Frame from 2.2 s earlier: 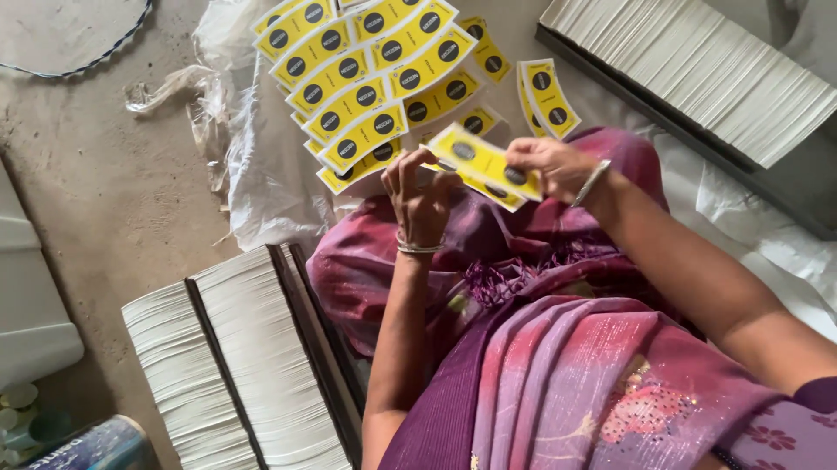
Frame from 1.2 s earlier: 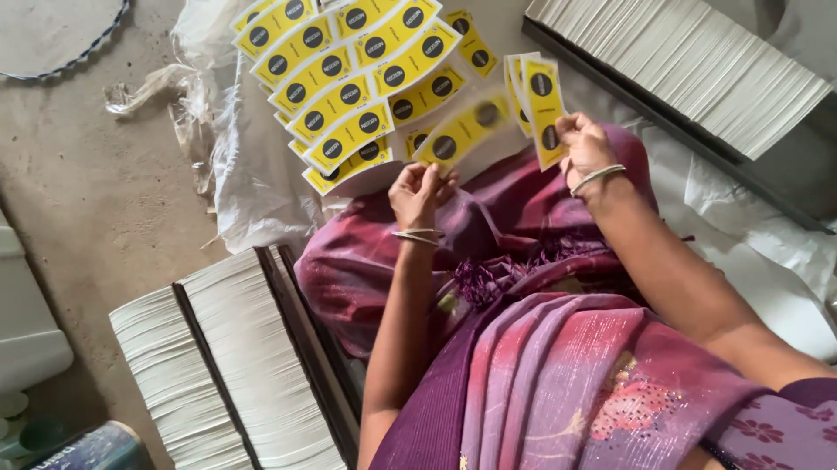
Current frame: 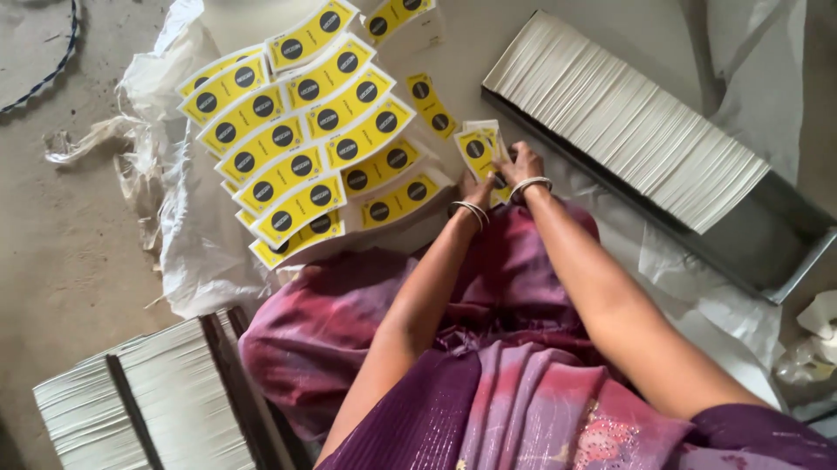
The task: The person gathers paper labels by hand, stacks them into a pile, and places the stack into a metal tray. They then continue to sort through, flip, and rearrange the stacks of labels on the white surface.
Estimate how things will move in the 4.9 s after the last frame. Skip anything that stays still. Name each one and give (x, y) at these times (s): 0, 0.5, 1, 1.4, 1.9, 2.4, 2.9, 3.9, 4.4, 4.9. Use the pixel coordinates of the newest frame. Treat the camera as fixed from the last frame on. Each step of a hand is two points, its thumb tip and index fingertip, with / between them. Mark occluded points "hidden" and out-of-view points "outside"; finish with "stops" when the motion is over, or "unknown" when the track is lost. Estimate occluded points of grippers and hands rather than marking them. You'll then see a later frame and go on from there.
stack of yellow labels: (481, 157) (502, 141) (295, 192) (281, 192) (260, 202) (281, 188) (294, 186) (307, 177) (321, 197) (544, 230)
left hand: (495, 172)/(483, 164) (495, 176)/(459, 140) (320, 192)/(285, 159) (253, 201)/(253, 174) (332, 184)/(256, 147) (313, 187)/(232, 145) (236, 208)/(237, 180) (335, 185)/(304, 162) (336, 197)/(289, 164) (497, 242)/(457, 151)
right hand: (493, 156)/(514, 141) (495, 154)/(486, 151) (344, 171)/(313, 130) (357, 191)/(322, 136) (305, 163)/(285, 143) (351, 174)/(333, 141) (350, 156)/(329, 141) (343, 161)/(329, 136) (372, 166)/(355, 148) (532, 220)/(551, 193)

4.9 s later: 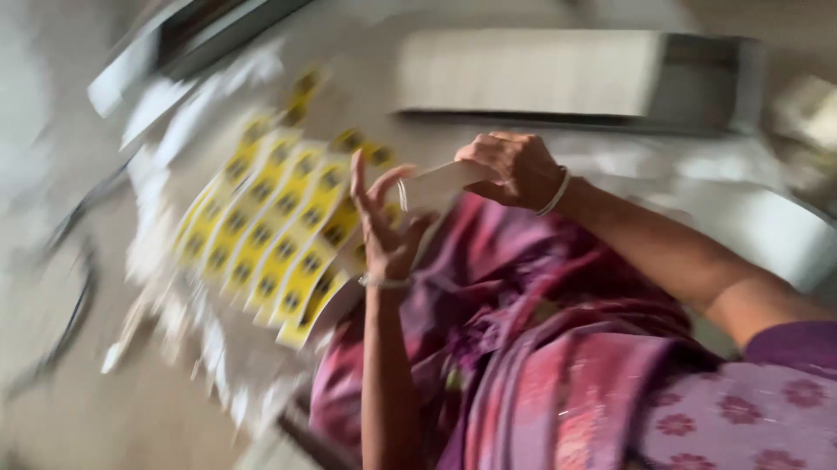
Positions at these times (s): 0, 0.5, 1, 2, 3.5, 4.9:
stack of yellow labels: (438, 183) (700, 58) (649, 82) hidden hidden hidden
layered sheets of yellow labels: (281, 255) (281, 255) (281, 255) (281, 255) (281, 255) (245, 263)
left hand: (438, 215)/(358, 161) (513, 305)/(490, 249) (506, 301)/(482, 246) (505, 290)/(480, 235) (507, 277)/(481, 228) (272, 283)/(237, 289)
right hand: (462, 181)/(465, 150) (676, 81)/(711, 67) (633, 119)/(657, 98) (637, 80)/(680, 59) (566, 102)/(574, 53) (315, 156)/(316, 146)

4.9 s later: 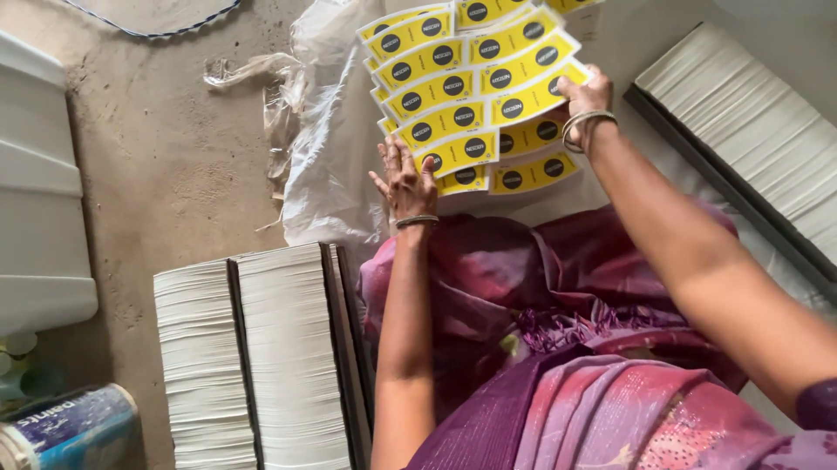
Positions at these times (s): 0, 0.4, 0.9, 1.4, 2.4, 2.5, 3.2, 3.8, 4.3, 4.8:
layered sheets of yellow labels: (451, 124) (468, 138) (450, 130) (449, 135) (441, 160) (447, 160) (468, 127) (467, 128) (470, 150) (470, 150)
bundle of yellow labels: hidden hidden (540, 153) (538, 155) (527, 163) (526, 168) (561, 128) (522, 182) (531, 160) (537, 160)
left hand: (432, 158)/(397, 139) (490, 104)/(480, 71) (539, 93)/(517, 60) (543, 68)/(547, 70) (491, 103)/(485, 98) (486, 100)/(482, 91) (518, 177)/(508, 156) (498, 178)/(503, 165) (506, 167)/(507, 158) (510, 156)/(511, 149)
right hand: (562, 78)/(568, 69) (588, 102)/(592, 90) (575, 109)/(582, 98) (570, 108)/(570, 99) (539, 124)/(543, 120) (539, 130)/(543, 129) (587, 102)/(588, 86) (701, 69)/(693, 57) (535, 176)/(539, 179) (532, 146)/(581, 120)

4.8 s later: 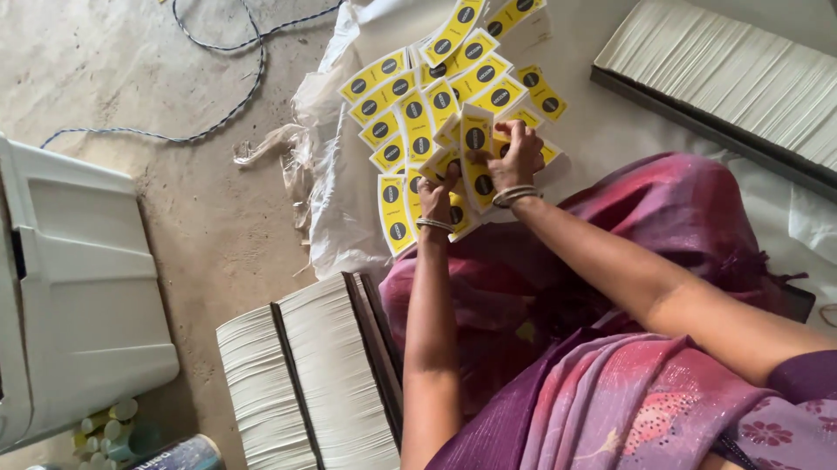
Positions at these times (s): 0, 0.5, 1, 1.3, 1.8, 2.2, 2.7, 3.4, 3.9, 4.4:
layered sheets of yellow labels: (415, 166) (415, 166) (415, 166) (415, 166) (415, 166) (415, 166) (415, 166) (413, 175) (434, 210) (459, 260)
bundle of yellow labels: (468, 163) (474, 162) (467, 179) (448, 206) (468, 187) (496, 231) (481, 259) (477, 107) (455, 127) (455, 127)
left hand: (454, 166)/(456, 160) (452, 169)/(454, 161) (447, 168)/(453, 164) (439, 164)/(443, 164) (452, 157)/(458, 147) (524, 230)/(514, 200) (514, 249)/(523, 238) (394, 219)/(363, 223) (417, 260)/(418, 252) (440, 240)/(444, 236)
right hand: (464, 152)/(501, 121) (472, 151)/(486, 121) (473, 170)/(478, 130) (467, 209)/(465, 201) (475, 173)/(481, 144) (515, 173)/(516, 148) (524, 228)/(516, 209) (492, 121)/(509, 106) (464, 192)/(456, 200) (466, 212)/(458, 208)

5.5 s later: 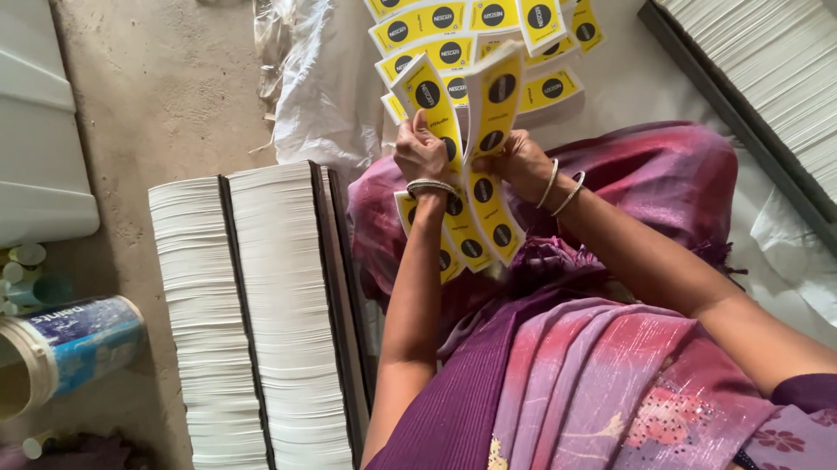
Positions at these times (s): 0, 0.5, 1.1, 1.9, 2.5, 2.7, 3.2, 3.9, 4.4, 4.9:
layered sheets of yellow labels: (447, 176) (445, 176) (445, 165) (445, 165) (445, 165) (445, 165) (445, 165) (458, 176) (460, 160) (485, 153)
bundle of yellow labels: (494, 131) (523, 205) (597, 93) (507, 174) (517, 240) (512, 212) (494, 181) (552, 14) (536, 1) (536, 1)
left hand: (416, 118)/(420, 121) (431, 118)/(433, 119) (539, 174)/(531, 143) (497, 163)/(538, 161) (510, 212)/(551, 214) (514, 184)/(540, 170) (493, 147)/(483, 115) (448, 136)/(426, 115) (463, 150)/(446, 142) (474, 180)/(471, 151)
right hand: (473, 171)/(467, 163) (505, 154)/(514, 149) (560, 127)/(572, 102) (627, 77)/(631, 57) (508, 181)/(480, 177) (552, 135)/(517, 135) (523, 187)/(511, 185) (562, 30)/(555, 28) (576, 53)/(578, 54) (521, 98)/(515, 91)

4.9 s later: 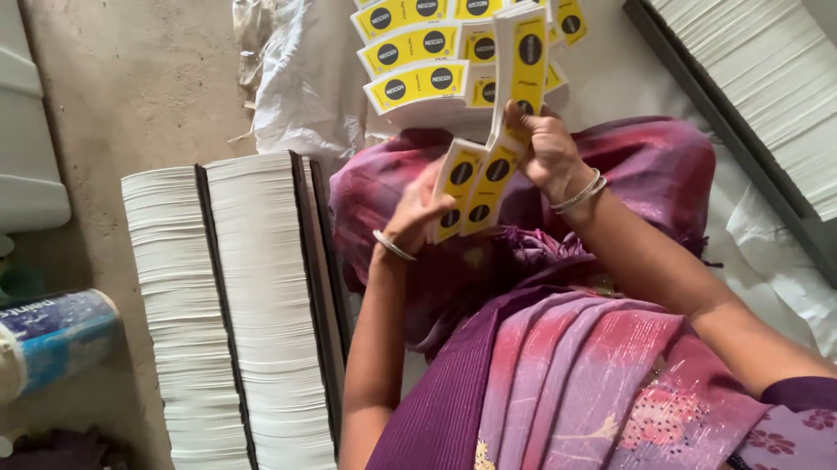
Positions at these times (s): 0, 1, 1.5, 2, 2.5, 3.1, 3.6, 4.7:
layered sheets of yellow labels: (477, 176) (446, 151) (451, 138) (494, 168) (470, 179) (504, 179) (517, 178) (496, 236)
left hand: (463, 194)/(460, 163) (446, 162)/(447, 161) (438, 161)/(447, 155) (492, 184)/(495, 191) (475, 185)/(476, 178) (485, 174)/(490, 179) (473, 152)/(480, 150) (506, 208)/(523, 191)
right hand: (511, 109)/(505, 101) (540, 108)/(520, 98) (561, 59)/(539, 53) (565, 56)/(544, 50) (542, 119)/(538, 116) (495, 167)/(507, 108) (519, 155)/(521, 132) (524, 149)/(504, 155)

